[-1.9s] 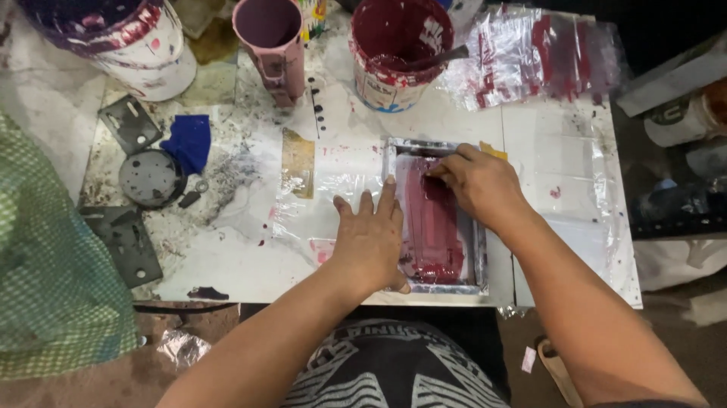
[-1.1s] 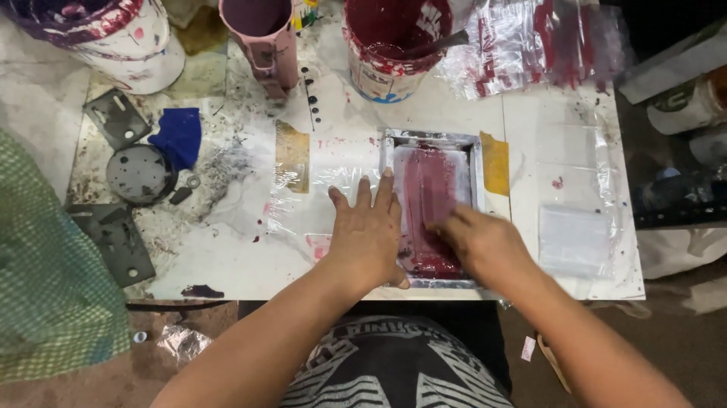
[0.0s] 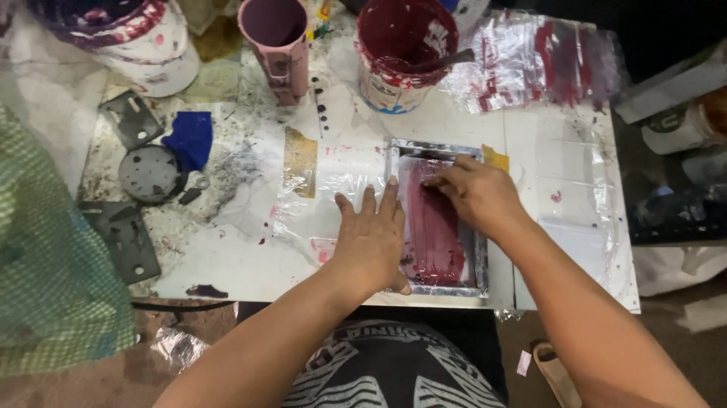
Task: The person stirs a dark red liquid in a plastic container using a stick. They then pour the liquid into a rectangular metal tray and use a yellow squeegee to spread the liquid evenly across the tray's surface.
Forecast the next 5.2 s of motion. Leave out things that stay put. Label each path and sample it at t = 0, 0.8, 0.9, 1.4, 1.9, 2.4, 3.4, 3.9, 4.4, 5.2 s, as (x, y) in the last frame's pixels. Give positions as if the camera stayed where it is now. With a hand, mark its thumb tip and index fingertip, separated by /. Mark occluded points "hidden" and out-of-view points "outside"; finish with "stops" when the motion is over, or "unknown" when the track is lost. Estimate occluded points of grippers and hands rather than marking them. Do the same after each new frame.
yellow squeegee: (435, 184) (451, 221) (439, 175) (437, 168) (434, 165) (442, 266) (434, 158) (437, 246) (440, 194) (434, 274)
left hand: (405, 292)/(398, 208) (405, 291)/(398, 207) (405, 293)/(397, 209) (406, 292)/(398, 207) (415, 291)/(401, 208) (417, 289)/(401, 207) (415, 291)/(400, 206) (416, 290)/(401, 206) stops
right hand: (438, 186)/(437, 179) (448, 221)/(448, 224) (448, 183)/(447, 176) (438, 170)/(438, 163) (439, 170)/(436, 166) (448, 267)/(451, 272) (437, 166)/(437, 157) (440, 250)/(436, 252) (444, 195)/(443, 192) (439, 283)/(433, 272)

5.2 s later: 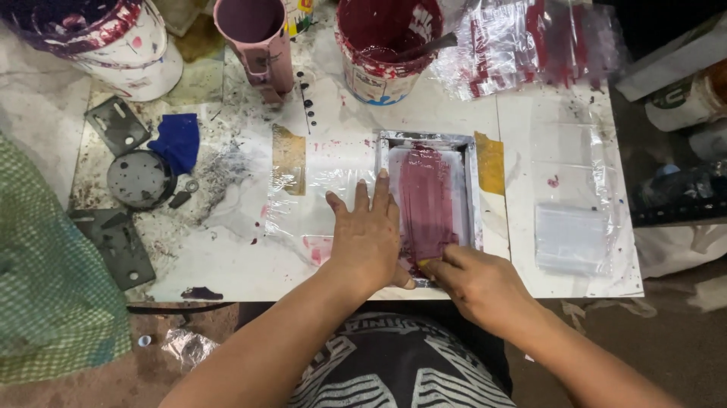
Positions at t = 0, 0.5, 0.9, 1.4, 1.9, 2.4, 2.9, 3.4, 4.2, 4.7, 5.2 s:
rectangular metal screen frame: (428, 209) (428, 209) (428, 209) (430, 215) (428, 213) (431, 211) (433, 212) (422, 210) (356, 216) (361, 214) (362, 215)
yellow squeegee: (427, 266) (459, 271) (402, 235) stops
clear plastic bag with a red stripe: hidden hidden hidden hidden hidden hidden hidden hidden (431, 212) (450, 213) (449, 216)
left hand: (414, 287)/(393, 197) (413, 286)/(392, 196) (404, 246)/(383, 197) (391, 209)/(367, 205) (391, 210)/(375, 218) (390, 211)/(375, 220) (387, 210)/(375, 220) (373, 205)/(363, 213) (308, 213)/(295, 219) (313, 209)/(300, 215) (315, 209)/(301, 218)
right hand: (432, 275)/(426, 265) (436, 306)/(441, 267) (498, 224)/(499, 222) (490, 217)/(498, 229) (489, 218)/(498, 230) (489, 218)/(499, 228) (491, 218)/(500, 228) (490, 218)/(500, 225) (481, 211)/(499, 222) (498, 214)/(517, 224) (496, 204)/(501, 198)

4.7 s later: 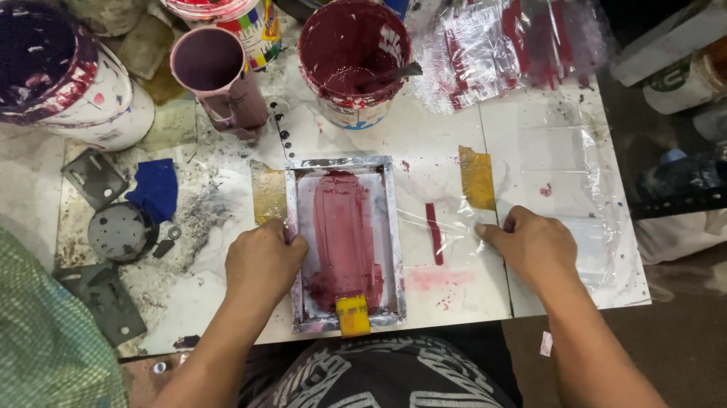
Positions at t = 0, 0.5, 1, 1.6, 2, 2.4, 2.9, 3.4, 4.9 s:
rectangular metal screen frame: (344, 244) (346, 244) (356, 241) (356, 241) (355, 241) (360, 237) (369, 231) (375, 228) (382, 229)
left hand: (294, 244)/(283, 250) (297, 244)/(285, 252) (306, 240)/(295, 247) (308, 241)/(295, 248) (308, 240)/(296, 247) (313, 237)/(300, 243) (325, 232)/(311, 237) (327, 230)/(316, 238) (332, 229)/(321, 241)
right hand: (485, 231)/(508, 238) (485, 217)/(490, 210) (491, 212)/(495, 205) (490, 214)/(474, 199) (498, 230)/(484, 221) (490, 241)/(481, 227) (481, 242)/(466, 228) (478, 240)/(468, 226) (452, 296)/(450, 280)

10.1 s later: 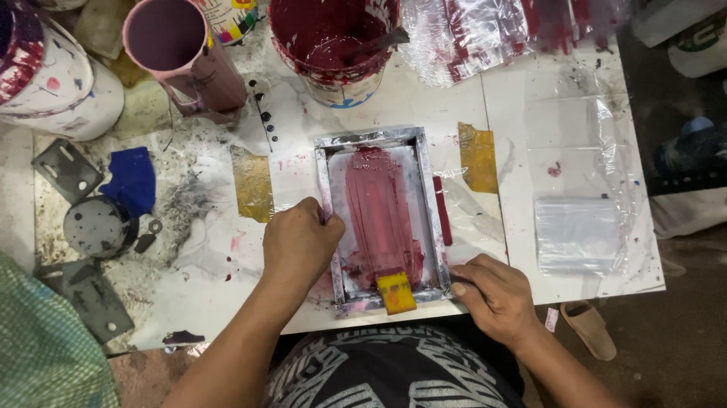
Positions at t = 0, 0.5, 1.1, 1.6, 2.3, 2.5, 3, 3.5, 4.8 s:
yellow squeegee: (395, 292) (395, 292) (395, 292) (395, 292) (395, 292) (395, 292) (392, 291) (388, 274) (385, 193)
left hand: (327, 222)/(319, 235) (328, 222)/(319, 234) (336, 218)/(321, 233) (339, 218)/(319, 233) (378, 286)/(332, 197) (369, 304)/(333, 202) (367, 309)/(334, 201) (369, 313)/(334, 201) (360, 312)/(332, 209)
right hand: (454, 284)/(453, 270) (448, 285)/(451, 270) (441, 285)/(447, 264) (442, 282)/(447, 270) (443, 280)/(442, 267) (440, 281)/(443, 270) (397, 325)/(393, 289) (408, 279)/(402, 277) (395, 195)/(390, 188)

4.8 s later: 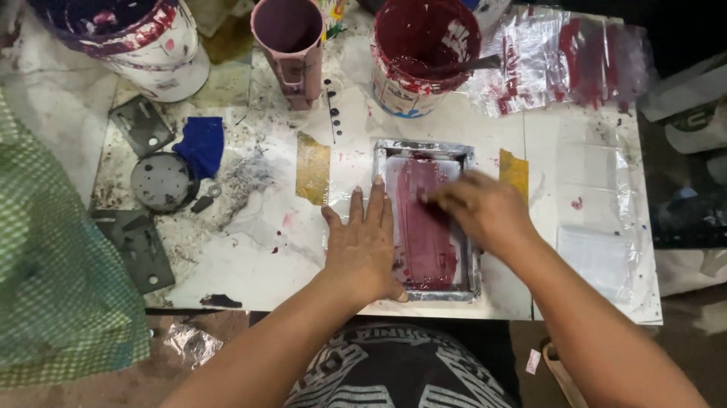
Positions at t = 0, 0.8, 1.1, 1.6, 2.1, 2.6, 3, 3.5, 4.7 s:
yellow squeegee: (432, 198) (428, 162) (429, 257) (423, 170) (436, 261) (428, 182) (429, 273) (440, 179) (423, 172)
right hand: (441, 201)/(437, 195) (427, 164)/(427, 159) (433, 272)/(430, 269) (420, 171)/(420, 167) (438, 260)/(437, 254) (432, 187)/(427, 180) (437, 278)/(431, 266) (435, 182)/(435, 175) (425, 181)/(425, 177)

